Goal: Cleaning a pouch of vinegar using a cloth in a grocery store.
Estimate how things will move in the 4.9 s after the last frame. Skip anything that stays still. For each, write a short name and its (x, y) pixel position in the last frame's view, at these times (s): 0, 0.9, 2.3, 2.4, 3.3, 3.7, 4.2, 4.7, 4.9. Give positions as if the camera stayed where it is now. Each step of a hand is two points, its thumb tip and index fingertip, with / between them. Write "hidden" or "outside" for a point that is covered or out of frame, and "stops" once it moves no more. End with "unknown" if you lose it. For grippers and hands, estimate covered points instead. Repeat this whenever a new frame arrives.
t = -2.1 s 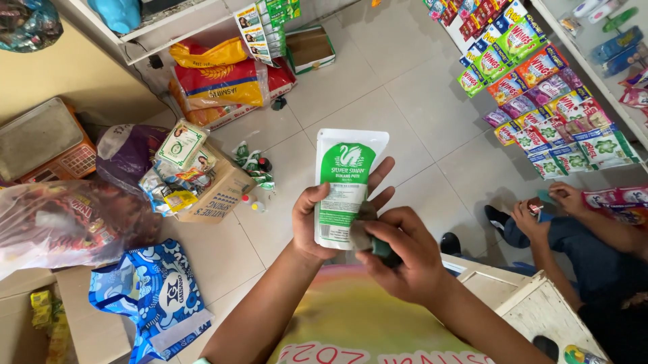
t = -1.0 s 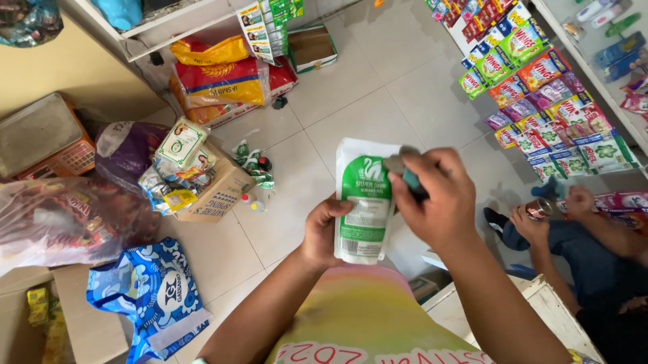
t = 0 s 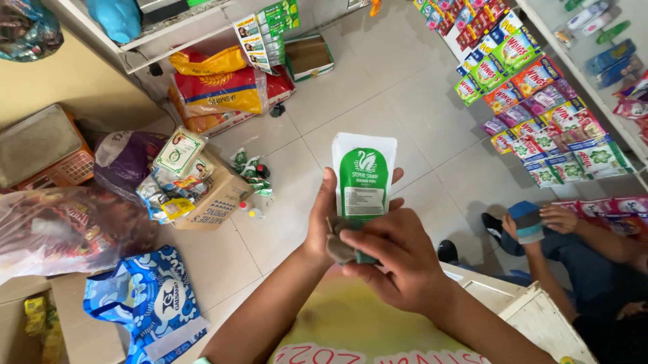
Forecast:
green and white vinegar pouch: (362, 193) (394, 174) (390, 181) (394, 181) (398, 195) (384, 185) (394, 189) (390, 200) (388, 201)
grey and teal cloth: (350, 246) (382, 219) (379, 222) (380, 229) (400, 184) (379, 191) (388, 195) (395, 158) (391, 159)
left hand: (321, 169)/(377, 159) (346, 153)/(409, 145) (343, 161)/(406, 156) (344, 160)/(406, 154) (363, 177)/(405, 173) (339, 161)/(391, 152) (351, 171)/(395, 161) (357, 172)/(403, 169) (360, 177)/(401, 173)
right hand: (351, 254)/(352, 222) (389, 243)/(387, 215) (382, 242)/(379, 213) (389, 249)/(379, 221) (396, 190)/(399, 155) (409, 238)/(386, 196) (397, 221)/(383, 195) (403, 184)/(395, 152) (384, 189)/(389, 157)

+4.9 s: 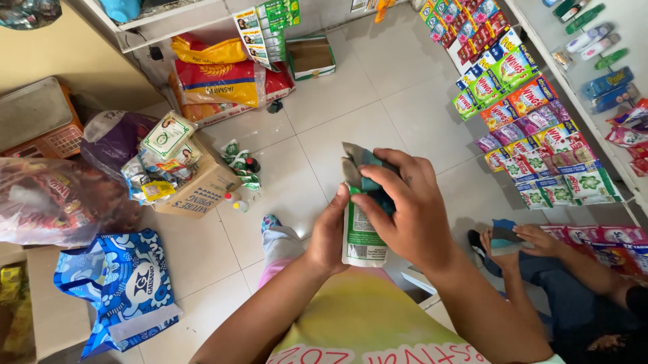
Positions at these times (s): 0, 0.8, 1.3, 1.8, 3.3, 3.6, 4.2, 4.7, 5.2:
green and white vinegar pouch: (364, 212) (363, 219) (359, 217) (355, 219) (359, 223) (343, 190) (332, 177) (335, 170) (338, 170)
grey and teal cloth: (366, 171) (366, 171) (368, 172) (376, 169) (401, 173) (342, 223) (358, 211) (360, 199) (362, 213)
left hand: (339, 186)/(381, 185) (330, 194)/(367, 183) (352, 219)/(364, 179) (349, 227)/(362, 180) (349, 223)/(375, 184) (314, 169)/(354, 155) (302, 157)/(342, 138) (331, 161)/(350, 138) (342, 168)/(352, 140)
right hand: (357, 200)/(364, 168) (367, 185)/(366, 153) (370, 181)/(367, 158) (377, 181)/(375, 164) (396, 185)/(399, 162) (349, 238)/(351, 217) (351, 226)/(352, 222) (359, 216)/(360, 209) (361, 222)/(362, 207)

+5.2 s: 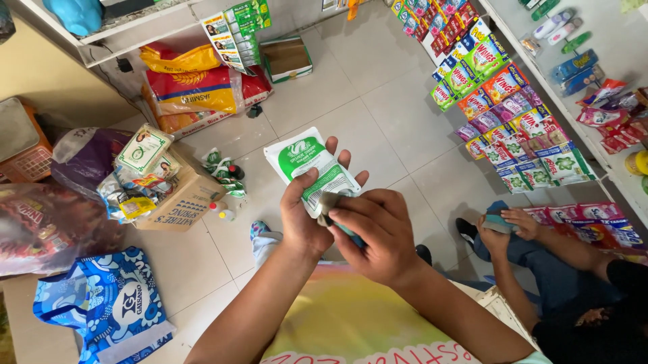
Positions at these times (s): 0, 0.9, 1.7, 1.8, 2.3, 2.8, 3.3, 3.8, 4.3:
green and white vinegar pouch: (311, 172) (308, 172) (301, 169) (298, 168) (291, 168) (290, 162) (294, 162) (299, 163) (304, 160)
grey and teal cloth: (336, 214) (329, 221) (326, 232) (333, 232) (329, 207) (326, 203) (320, 206) stops
left hand: (314, 170)/(324, 141) (307, 175)/(317, 139) (294, 169)/(315, 137) (289, 168)/(307, 136) (291, 169)/(302, 139) (292, 168)/(303, 132) (288, 164)/(309, 134) (303, 169)/(314, 138) (312, 174)/(326, 141)
right hand: (337, 223)/(334, 209) (333, 243)/(331, 224) (336, 251)/(327, 235) (344, 248)/(334, 231) (335, 235)/(325, 214) (338, 233)/(324, 211) (342, 235)/(318, 218) stops

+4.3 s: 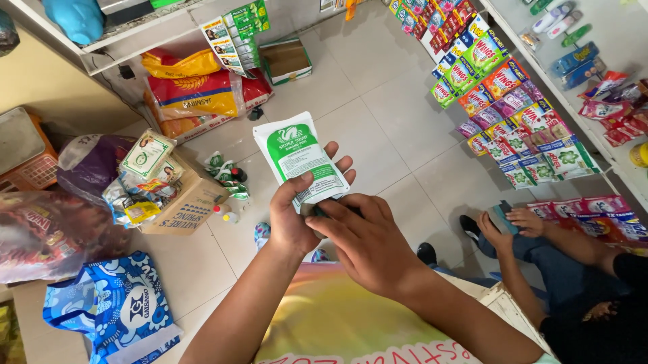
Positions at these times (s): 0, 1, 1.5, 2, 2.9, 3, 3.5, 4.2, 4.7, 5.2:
green and white vinegar pouch: (301, 163) (300, 165) (303, 159) (279, 162) (297, 174) (300, 178) (298, 182) (311, 197) (327, 213) (318, 198)
grey and teal cloth: (320, 210) (327, 225) (335, 232) (347, 228) (327, 197) (331, 197) (337, 213) (331, 198) (343, 183) (311, 233)
left hand: (309, 176)/(323, 143) (307, 178)/(327, 146) (311, 176)/(326, 137) (302, 189)/(301, 141) (288, 187)/(314, 146) (292, 190)/(318, 152) (290, 195)/(319, 155) (302, 207)/(327, 182) (312, 211)/(334, 187) (287, 188)/(332, 181)
right hand: (337, 239)/(313, 219) (338, 243)/(321, 230) (346, 242)/(352, 236) (363, 214)/(372, 208) (326, 223)/(319, 205) (333, 218)/(325, 202) (336, 229)/(333, 212) (337, 221)/(328, 205) (352, 205)/(342, 196) (324, 252)/(312, 246)

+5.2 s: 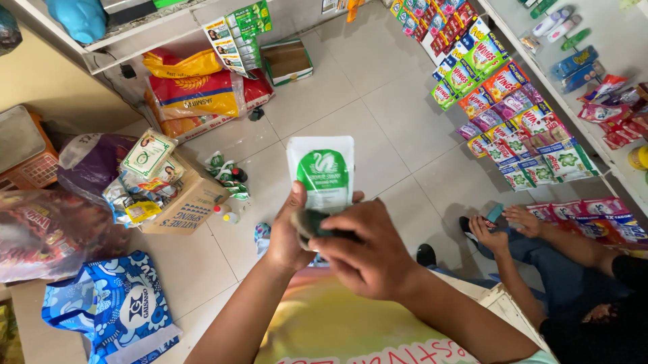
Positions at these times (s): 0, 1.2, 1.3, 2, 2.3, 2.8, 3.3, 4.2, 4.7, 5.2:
green and white vinegar pouch: (323, 192) (332, 208) (329, 205) (308, 215) (292, 214) (318, 224) (324, 185) (364, 174) (352, 168) (322, 177)
grey and teal cloth: (317, 225) (335, 157) (338, 159) (303, 184) (255, 254) (310, 185) (295, 218) (371, 134) (334, 147) (291, 196)
left hand: (293, 181)/(337, 175) (298, 193)/(341, 188) (296, 189)/(340, 185) (274, 195)/(317, 197) (243, 188)/(309, 189) (286, 206)/(328, 201) (292, 174)/(332, 172) (338, 149)/(378, 147) (329, 155)/(357, 150) (285, 159)/(330, 159)
right hand: (330, 245)/(318, 238) (342, 185)/(325, 168) (337, 191)/(329, 170) (311, 219)/(291, 197) (272, 281)/(244, 271) (311, 201)/(310, 161) (323, 229)/(303, 207) (383, 152)/(378, 121) (348, 175)/(348, 129) (299, 219)/(296, 193)

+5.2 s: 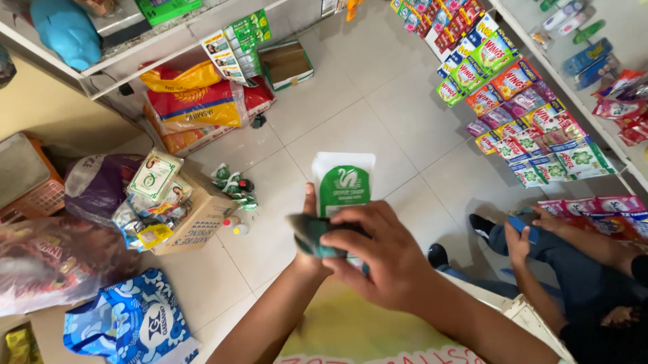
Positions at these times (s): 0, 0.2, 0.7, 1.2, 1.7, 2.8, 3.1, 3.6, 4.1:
green and white vinegar pouch: (342, 204) (353, 224) (334, 212) (346, 224) (351, 226) (353, 217) (350, 211) (345, 210) (355, 220)
grey and teal cloth: (321, 238) (337, 195) (314, 248) (323, 215) (325, 217) (357, 218) (391, 183) (390, 188) (394, 199)
left hand: (304, 188)/(350, 185) (327, 201)/(363, 198) (299, 193)/(338, 190) (317, 212)/(354, 204) (320, 203)/(362, 203) (329, 197)/(367, 194) (353, 205)/(333, 160) (341, 191)/(329, 157) (349, 212)/(360, 178)
right hand: (329, 259)/(327, 236) (347, 212)/(340, 194) (322, 277)/(318, 247) (329, 239)/(332, 216) (340, 234)/(334, 215) (368, 226)/(369, 194) (412, 181)/(417, 156) (408, 197)/(407, 144) (412, 192)/(407, 159)

